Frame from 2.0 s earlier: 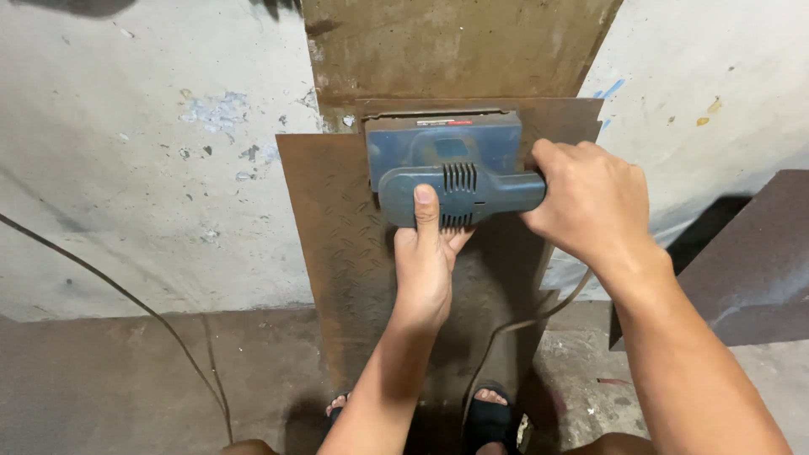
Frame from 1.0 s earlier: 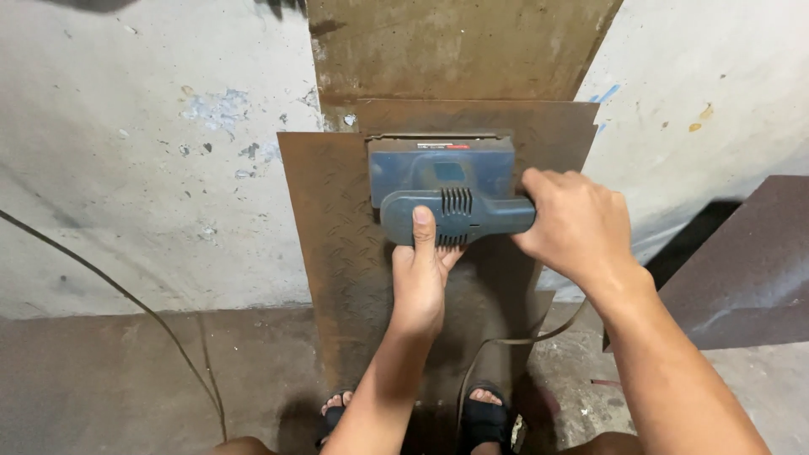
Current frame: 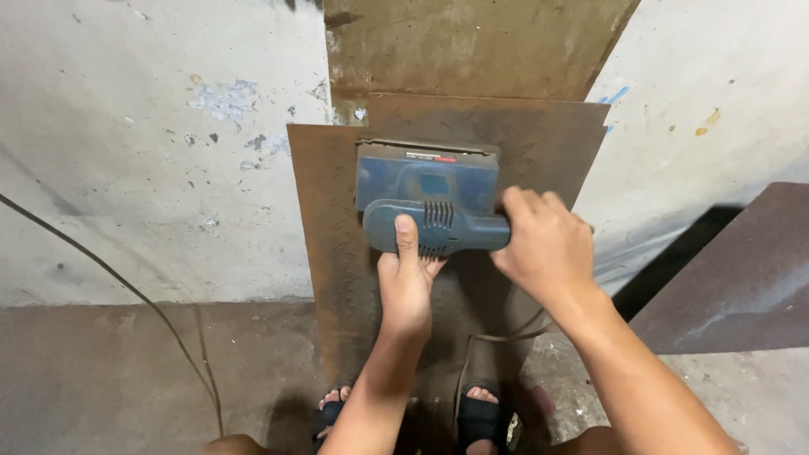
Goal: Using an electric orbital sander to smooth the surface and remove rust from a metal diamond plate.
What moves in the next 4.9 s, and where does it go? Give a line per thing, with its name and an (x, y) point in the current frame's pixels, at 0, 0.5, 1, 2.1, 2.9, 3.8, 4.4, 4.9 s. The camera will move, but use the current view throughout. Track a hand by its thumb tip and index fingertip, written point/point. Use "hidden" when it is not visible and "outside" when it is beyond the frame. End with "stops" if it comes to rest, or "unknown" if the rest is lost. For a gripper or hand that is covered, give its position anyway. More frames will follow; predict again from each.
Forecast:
blue corded orbital sander: (430, 203) (421, 202) (411, 205) (393, 206) (395, 209) (358, 208) (355, 208) (346, 208)
left hand: (405, 215)/(423, 209) (395, 217)/(415, 212) (380, 217)/(405, 212) (366, 215)/(383, 219) (374, 223)/(389, 228) (323, 218)/(351, 223) (317, 212)/(346, 218) (300, 211)/(339, 215)
right hand: (500, 233)/(508, 218) (497, 239)/(500, 214) (484, 233)/(485, 206) (455, 255)/(468, 236) (455, 270)/(460, 240) (416, 274)/(425, 241) (412, 273)/(423, 235) (396, 271)/(416, 234)

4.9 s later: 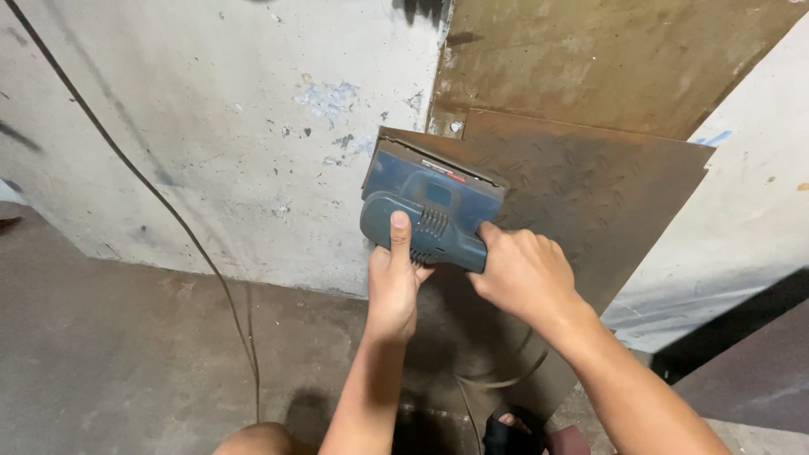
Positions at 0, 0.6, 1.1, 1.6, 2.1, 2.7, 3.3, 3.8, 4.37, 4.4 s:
blue corded orbital sander: (431, 210) (434, 211) (432, 213) (438, 213) (472, 222) (488, 227) (456, 208) (498, 224) (442, 204) (440, 204)
left hand: (398, 206)/(422, 215) (403, 210)/(422, 224) (405, 206)/(425, 219) (415, 210)/(430, 222) (460, 223)/(467, 235) (473, 226)/(479, 243) (427, 208)/(445, 226) (476, 224)/(487, 241) (407, 202)/(431, 218) (406, 200)/(430, 215)
right hand: (467, 277)/(488, 245) (470, 279)/(489, 248) (469, 280)/(488, 249) (480, 280)/(496, 247) (515, 296)/(529, 260) (526, 303)/(543, 268) (494, 279)/(514, 248) (532, 299)/(556, 263) (477, 272)/(500, 240) (477, 272)/(498, 239)

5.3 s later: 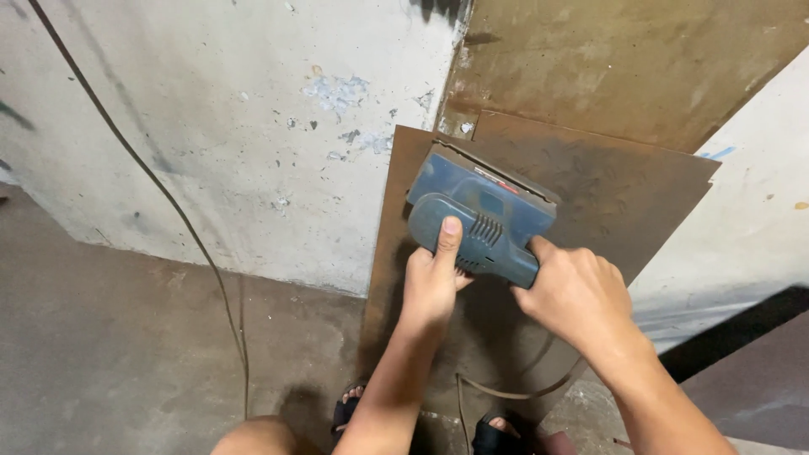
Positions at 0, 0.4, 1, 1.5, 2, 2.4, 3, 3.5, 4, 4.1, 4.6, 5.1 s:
blue corded orbital sander: (480, 216) (443, 201) (491, 215) (459, 208) (478, 205) (494, 216) (501, 217) (493, 230) (483, 221) (486, 226) (491, 221) (465, 220)
left hand: (453, 213)/(466, 231) (409, 198)/(429, 215) (473, 214)/(481, 229) (432, 203)/(447, 220) (454, 206)/(465, 222) (475, 216)/(487, 232) (484, 220)/(489, 235) (472, 231)/(478, 242) (461, 224)/(467, 237) (465, 232)/(470, 244) (476, 224)/(474, 236) (443, 221)/(448, 228)
right hand: (511, 289)/(534, 260) (477, 269)/(499, 241) (526, 292)/(547, 259) (495, 277)/(511, 247) (513, 279)/(533, 254) (533, 290)/(552, 267) (537, 289)/(556, 266) (531, 296)/(550, 264) (521, 293)/(540, 259) (525, 298)/(542, 265) (522, 292)/(545, 271) (500, 292)/(514, 253)

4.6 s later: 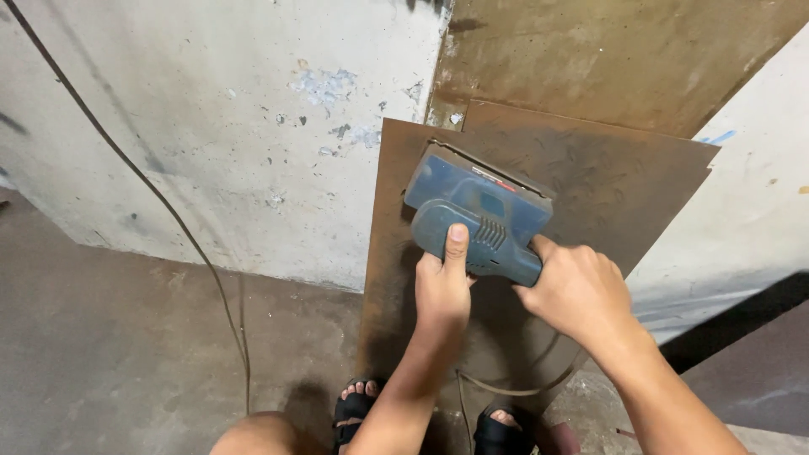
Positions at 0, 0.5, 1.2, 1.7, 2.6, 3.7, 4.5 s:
blue corded orbital sander: (479, 216) (453, 216) (434, 211) (433, 230) (459, 266) (448, 280) (476, 284)
left hand: (462, 220)/(463, 232) (428, 218)/(436, 224) (405, 213)/(419, 218) (402, 236)/(415, 232) (431, 285)/(422, 260) (423, 297)/(413, 272) (459, 308)/(445, 278)
right hand: (512, 288)/(536, 266) (490, 289)/(505, 248) (467, 283)/(486, 248) (470, 298)/(488, 257) (497, 334)/(506, 291) (485, 345)/(494, 304) (509, 345)/(523, 321)

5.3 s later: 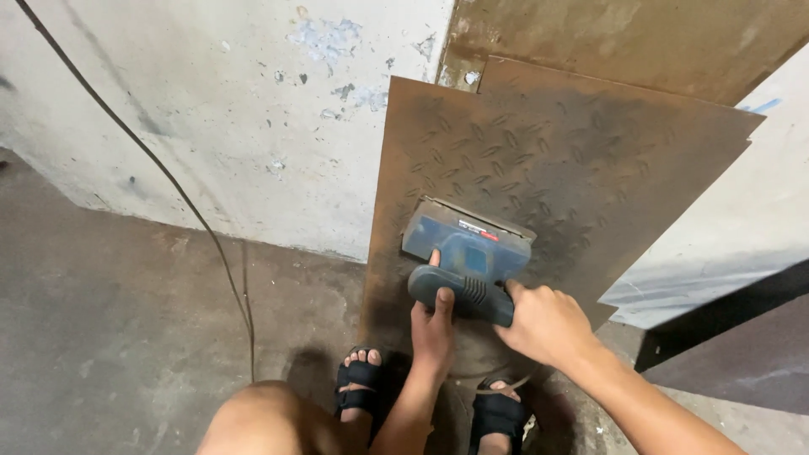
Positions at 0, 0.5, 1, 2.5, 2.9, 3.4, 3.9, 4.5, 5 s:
blue corded orbital sander: (466, 262) (463, 271) (460, 268) (464, 269) (441, 263) (426, 261) (414, 275) (407, 277) (401, 273)
left hand: (442, 292)/(432, 259) (436, 297)/(430, 265) (435, 293)/(429, 262) (441, 293)/(433, 263) (404, 293)/(405, 268) (388, 282)/(391, 259) (375, 305)/(382, 279) (368, 306)/(372, 283) (360, 301)/(368, 277)
right hand: (498, 325)/(513, 304) (499, 329)/(514, 306) (494, 329)/(509, 302) (496, 331)/(503, 300) (483, 326)/(480, 281) (462, 323)/(467, 278) (446, 335)/(449, 288) (437, 338)/(443, 300) (431, 333)/(440, 300)

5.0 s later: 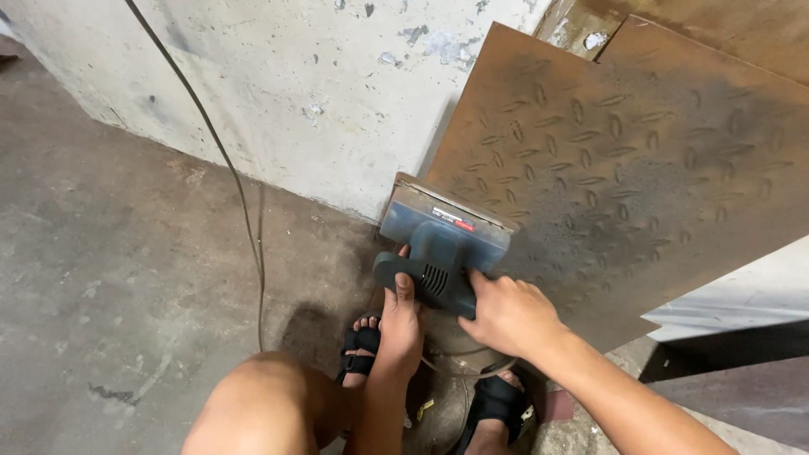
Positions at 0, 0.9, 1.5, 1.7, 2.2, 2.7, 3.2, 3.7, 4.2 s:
blue corded orbital sander: (441, 250) (427, 231) (396, 245) (404, 283) (487, 270) (505, 249) (505, 234) (497, 225) (489, 231)
left hand: (397, 276)/(403, 248) (381, 247)/(386, 222) (345, 269)/(356, 245) (357, 317)/(370, 282) (455, 297)/(447, 258) (474, 280)/(465, 244) (486, 267)/(471, 231) (477, 257)/(462, 220) (470, 261)/(460, 232)
right hand: (464, 320)/(476, 285) (443, 299)/(460, 273) (423, 315)/(433, 276) (439, 348)/(448, 312) (511, 347)/(524, 296) (529, 328)/(543, 282) (532, 316)/(548, 281) (522, 308)/(538, 270) (515, 308)/(530, 271)

